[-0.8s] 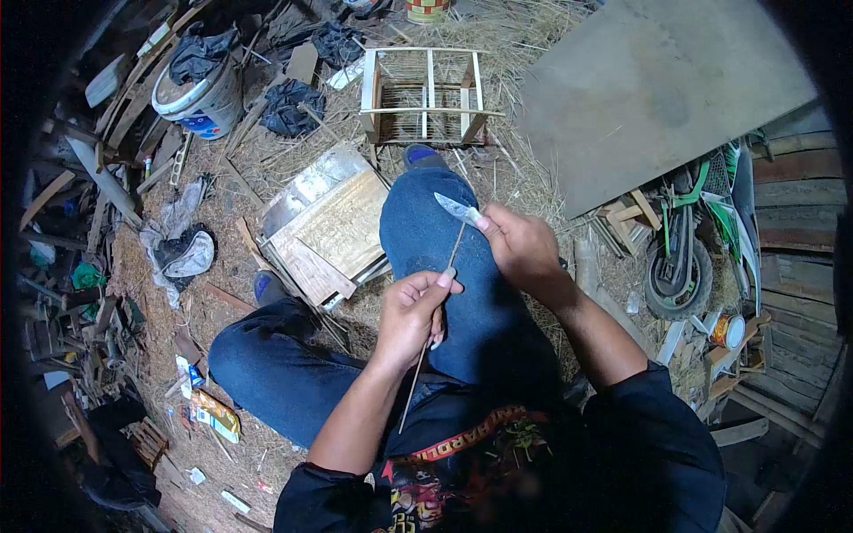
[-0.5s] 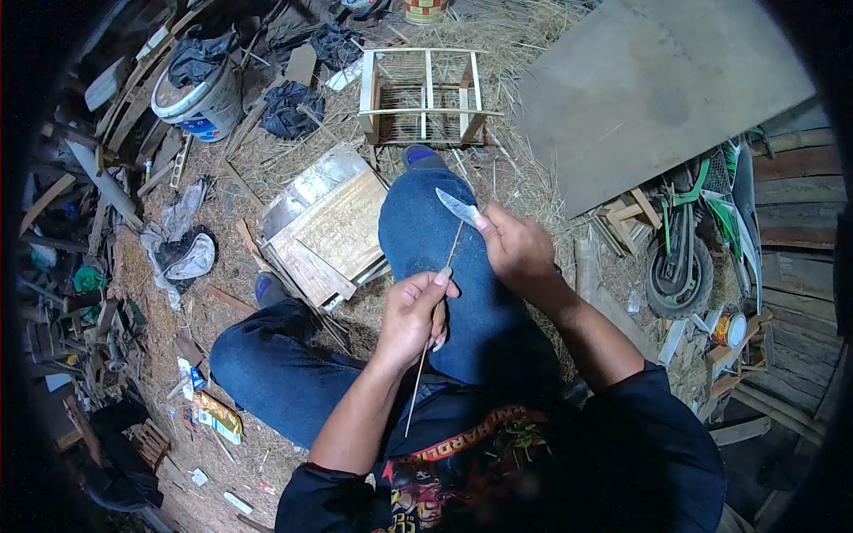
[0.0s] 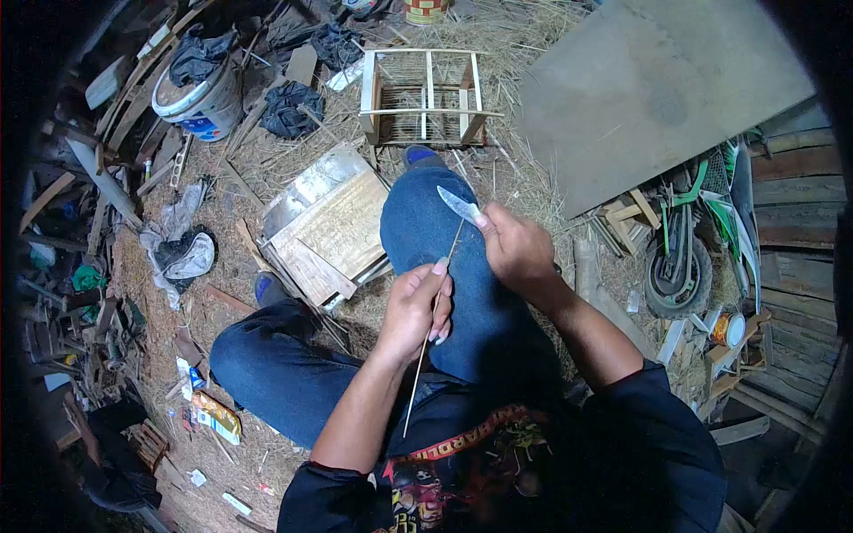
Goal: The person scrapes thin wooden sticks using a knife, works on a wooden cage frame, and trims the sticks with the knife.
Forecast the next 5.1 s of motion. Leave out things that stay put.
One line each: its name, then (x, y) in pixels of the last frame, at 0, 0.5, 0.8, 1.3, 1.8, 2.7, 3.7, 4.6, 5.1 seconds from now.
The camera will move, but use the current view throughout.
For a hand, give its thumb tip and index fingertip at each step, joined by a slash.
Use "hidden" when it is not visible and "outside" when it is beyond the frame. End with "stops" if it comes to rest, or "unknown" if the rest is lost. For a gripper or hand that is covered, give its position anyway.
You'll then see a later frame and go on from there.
small knife with silver blade: (468, 212) (469, 219) (473, 219) (477, 245) (462, 252) (474, 220) (470, 220) (474, 242) (494, 242)
right hand: (482, 216)/(491, 224) (482, 226)/(493, 234) (487, 228)/(496, 235) (490, 251)/(499, 255) (481, 254)/(490, 258) (487, 227)/(496, 233) (487, 227)/(494, 231) (488, 249)/(496, 251) (504, 258)/(505, 258)

